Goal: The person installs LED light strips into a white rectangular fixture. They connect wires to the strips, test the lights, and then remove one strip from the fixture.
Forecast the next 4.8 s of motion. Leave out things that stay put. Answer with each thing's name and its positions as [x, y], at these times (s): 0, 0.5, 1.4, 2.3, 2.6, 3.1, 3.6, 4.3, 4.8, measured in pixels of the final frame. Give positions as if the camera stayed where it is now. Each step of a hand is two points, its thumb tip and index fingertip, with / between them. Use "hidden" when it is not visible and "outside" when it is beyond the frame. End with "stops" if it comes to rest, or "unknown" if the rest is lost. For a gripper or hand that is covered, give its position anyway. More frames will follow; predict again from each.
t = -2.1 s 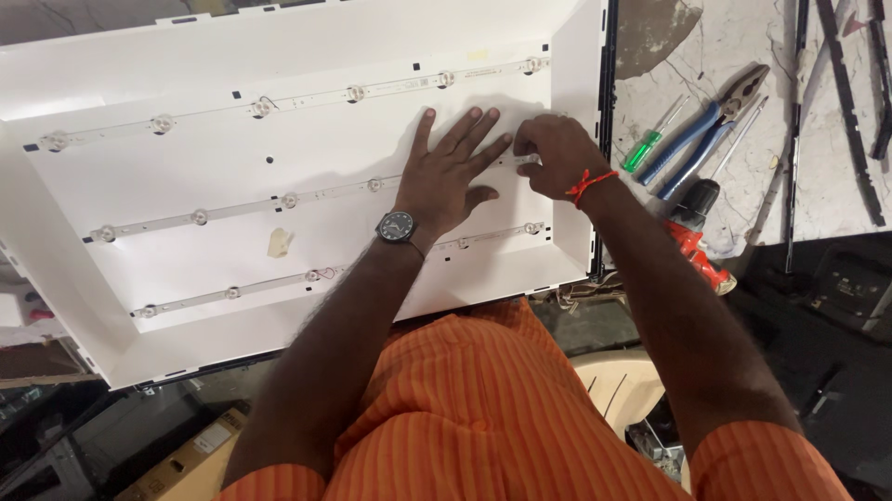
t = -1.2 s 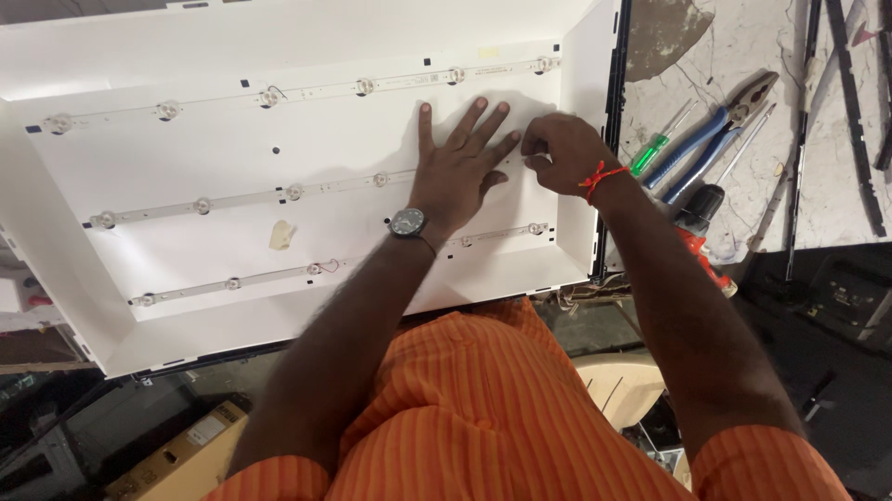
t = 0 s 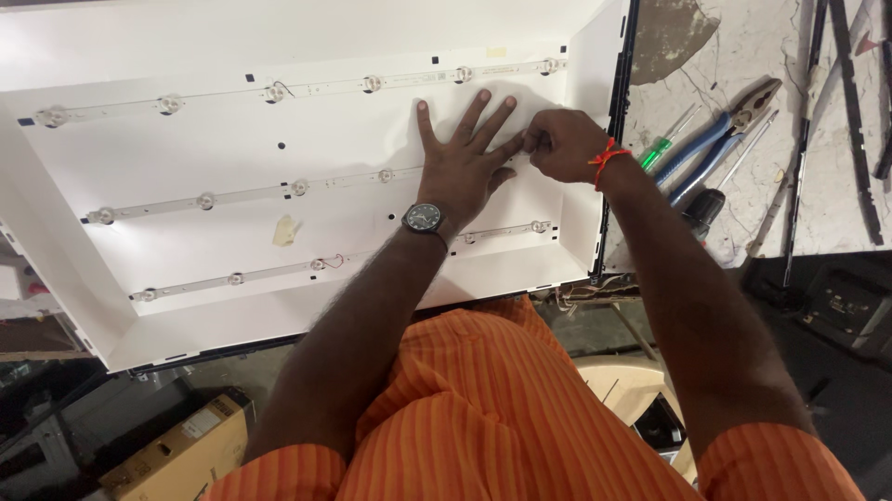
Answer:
left hand: [512, 177]/[526, 139] [512, 178]/[524, 140] [509, 177]/[523, 138] [509, 178]/[522, 139] [508, 180]/[523, 139] [511, 178]/[523, 140] [492, 180]/[499, 154] [486, 179]/[495, 151] [445, 184]/[440, 169]
right hand: [536, 154]/[534, 148] [535, 156]/[531, 149] [524, 157]/[535, 154] [528, 170]/[540, 161] [529, 169]/[539, 164] [532, 168]/[540, 165] [526, 178]/[534, 161] stops

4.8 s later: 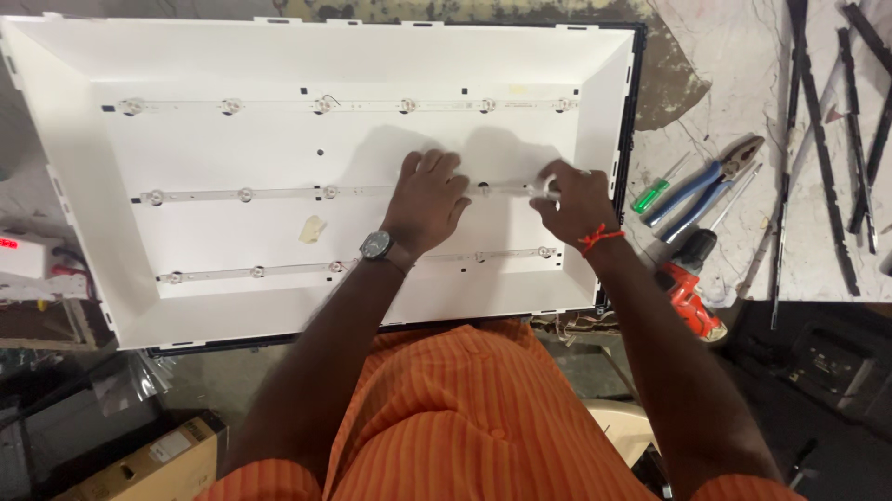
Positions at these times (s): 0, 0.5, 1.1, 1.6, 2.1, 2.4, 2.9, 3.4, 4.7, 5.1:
white LED strip: [354, 191] [351, 199] [354, 195] [358, 195] [362, 194] [359, 195] [351, 199] [334, 192] [291, 197] [303, 209]
left hand: [464, 202]/[461, 188] [430, 211]/[426, 193] [396, 223]/[401, 181] [392, 222]/[398, 174] [391, 218]/[397, 173] [350, 213]/[350, 168] [327, 220]/[328, 173] [263, 221]/[252, 171] [162, 218]/[139, 172] [176, 217]/[154, 171]
right hand: [531, 205]/[541, 183] [445, 219]/[450, 194] [406, 206]/[416, 198] [398, 204]/[412, 202] [400, 202]/[409, 201] [396, 201]/[402, 186] [340, 204]/[366, 199] [313, 213]/[328, 186] [215, 208]/[240, 200] [217, 209]/[242, 201]

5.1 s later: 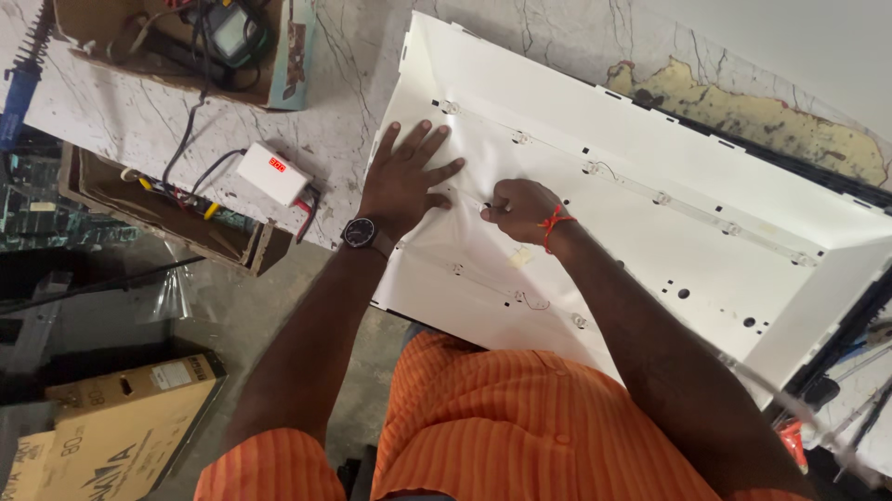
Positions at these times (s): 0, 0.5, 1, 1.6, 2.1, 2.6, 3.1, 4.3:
white LED strip: [564, 250] [565, 241] [560, 244] [573, 263] [574, 259] [567, 264] [563, 275] [577, 286]
left hand: [450, 205]/[461, 161] [465, 213]/[477, 191] [468, 209]/[474, 189] [460, 209]/[470, 184] [446, 202]/[468, 172] [445, 201]/[463, 173] [439, 200]/[458, 173] [435, 194]/[468, 153]
right hand: [482, 214]/[504, 216] [486, 213]/[509, 220] [476, 206]/[494, 214] [472, 204]/[488, 210] [462, 202]/[474, 203] [456, 192]/[465, 192] [450, 191]/[453, 193] [465, 205]/[474, 218]

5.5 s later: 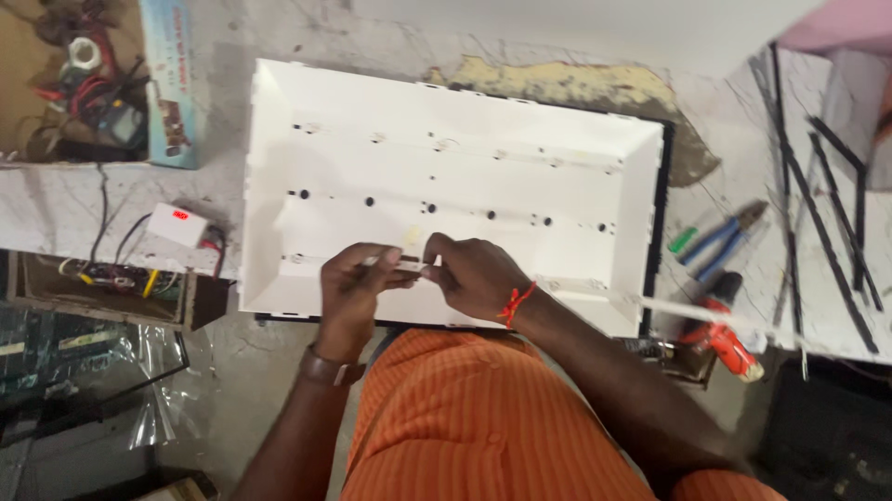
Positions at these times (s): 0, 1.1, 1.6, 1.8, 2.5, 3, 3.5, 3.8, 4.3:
white LED strip: [627, 298] [462, 285] [485, 307] [508, 309] [596, 278] [633, 300] [632, 310] [536, 307] [465, 311]
left hand: [395, 256]/[397, 247] [195, 353]/[205, 343] [215, 327]/[224, 316] [247, 317]/[255, 309] [346, 337]/[358, 326] [392, 347]/[381, 300] [383, 336]/[401, 316] [312, 330]/[328, 319] [221, 327]/[246, 311]
right hand: [431, 272]/[437, 261] [776, 303]/[804, 267] [740, 299]/[721, 278] [672, 292]/[658, 277] [570, 304]/[572, 289] [564, 297]/[560, 298] [558, 302]/[555, 309] [611, 295]/[591, 286] [689, 297]/[657, 296]

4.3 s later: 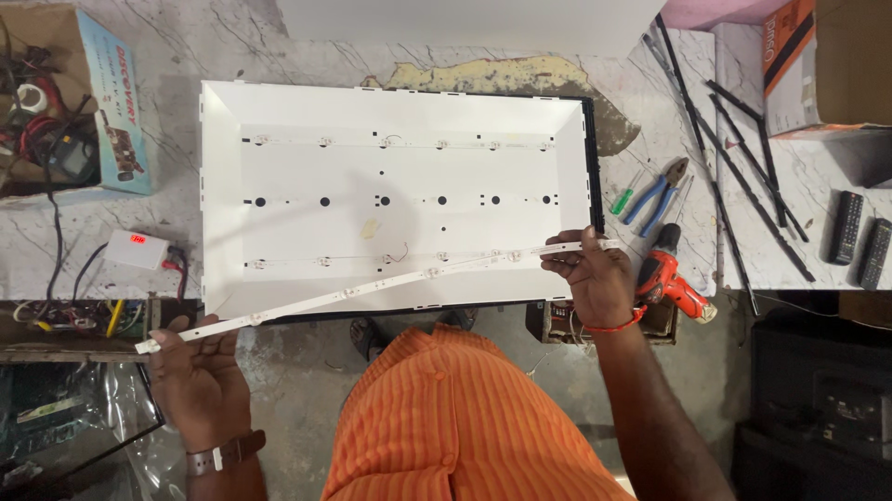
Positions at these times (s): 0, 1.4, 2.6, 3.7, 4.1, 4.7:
white LED strip: [394, 281] [363, 282] [378, 276] [477, 246] [478, 248] [454, 265]
left hand: [153, 336]/[181, 322] [142, 346]/[156, 330] [156, 344]/[174, 338] [274, 311]/[287, 306] [307, 311]/[298, 294] [261, 323]/[288, 317]
right hand: [592, 231]/[568, 238] [544, 237]/[537, 241] [599, 214]/[574, 211] [457, 257]/[450, 248] [445, 262]/[438, 253] [435, 272]/[427, 267]

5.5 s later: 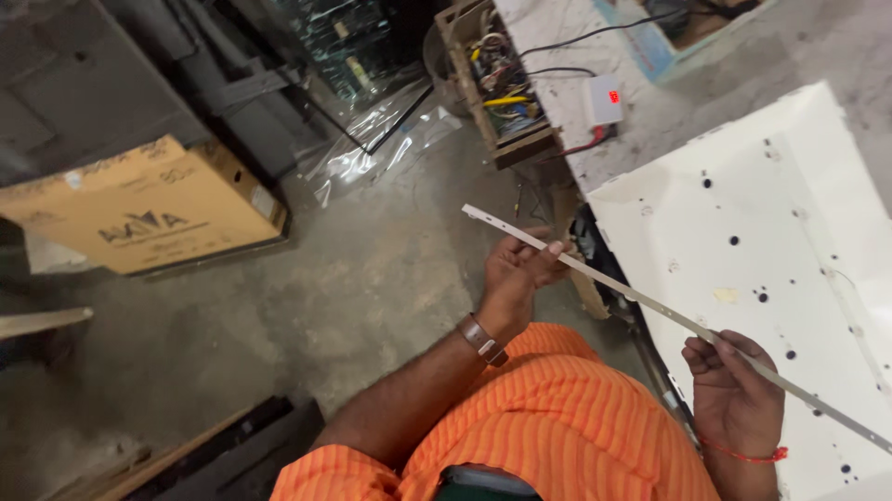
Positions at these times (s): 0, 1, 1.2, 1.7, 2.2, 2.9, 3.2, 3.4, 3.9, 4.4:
white LED strip: [669, 313] [589, 299] [562, 299] [445, 288] [404, 286] [338, 275] [349, 298] [308, 283] [326, 290] [287, 277]
left hand: [550, 245]/[547, 231] [509, 297]/[473, 271] [501, 301]/[482, 288] [403, 289]/[385, 277] [357, 267]/[357, 265] [323, 284]/[337, 280] [321, 288]/[331, 292] [300, 291]/[325, 289] [294, 285]/[316, 289] [303, 280]/[303, 281]
right hand: [730, 351]/[725, 341] [612, 299]/[604, 290] [590, 297]/[582, 287] [635, 285]/[637, 261] [581, 331]/[571, 324] [500, 310]/[491, 314] [485, 318]/[475, 324] [485, 308]/[477, 313] [486, 303]/[479, 308] [503, 286]/[485, 291]

